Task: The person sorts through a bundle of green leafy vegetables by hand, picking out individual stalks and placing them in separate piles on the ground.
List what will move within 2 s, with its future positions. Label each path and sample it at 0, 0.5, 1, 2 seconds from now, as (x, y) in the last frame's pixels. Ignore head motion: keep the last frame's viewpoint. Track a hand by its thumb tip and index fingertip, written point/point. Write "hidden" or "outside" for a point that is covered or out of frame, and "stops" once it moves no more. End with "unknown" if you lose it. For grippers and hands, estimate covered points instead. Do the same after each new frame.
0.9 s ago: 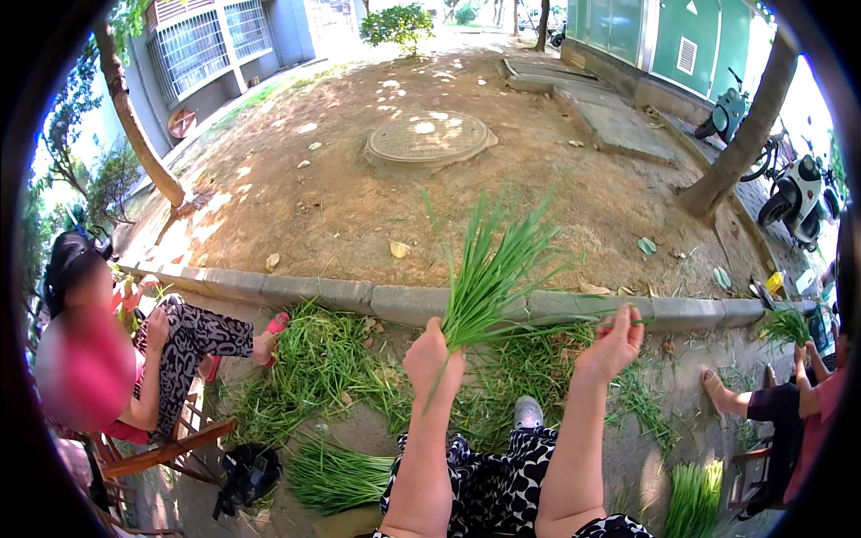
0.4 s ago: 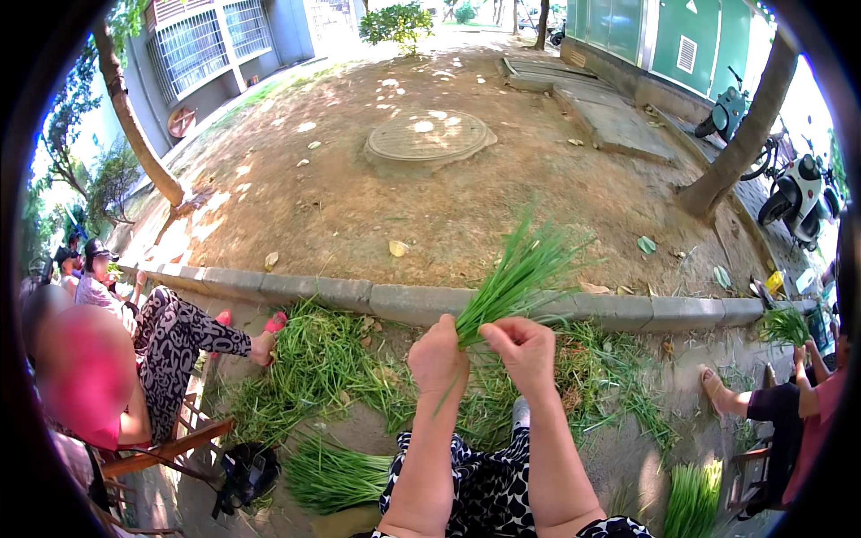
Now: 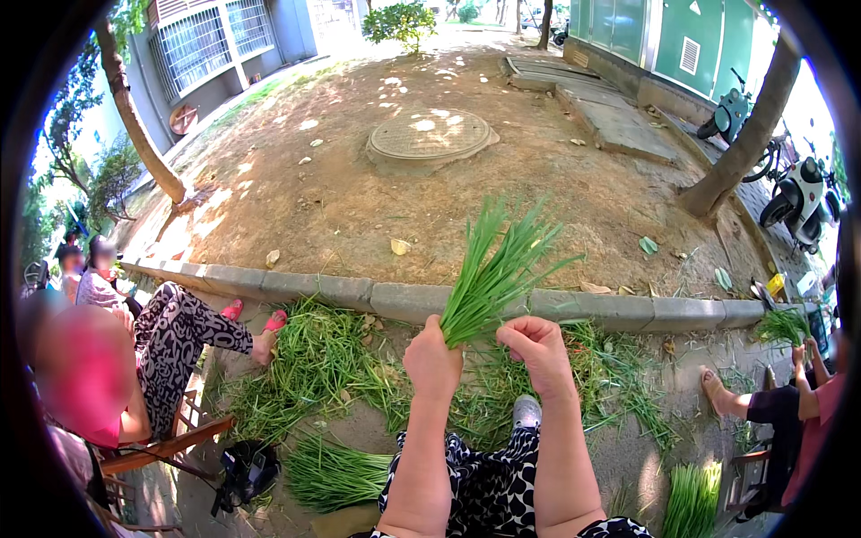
bundle of green chives: (487, 280) (496, 282) (512, 295) (504, 293)
right hand: (501, 331)/(500, 334) (503, 336)/(498, 325) (515, 323)/(507, 317) (502, 317)/(497, 327)

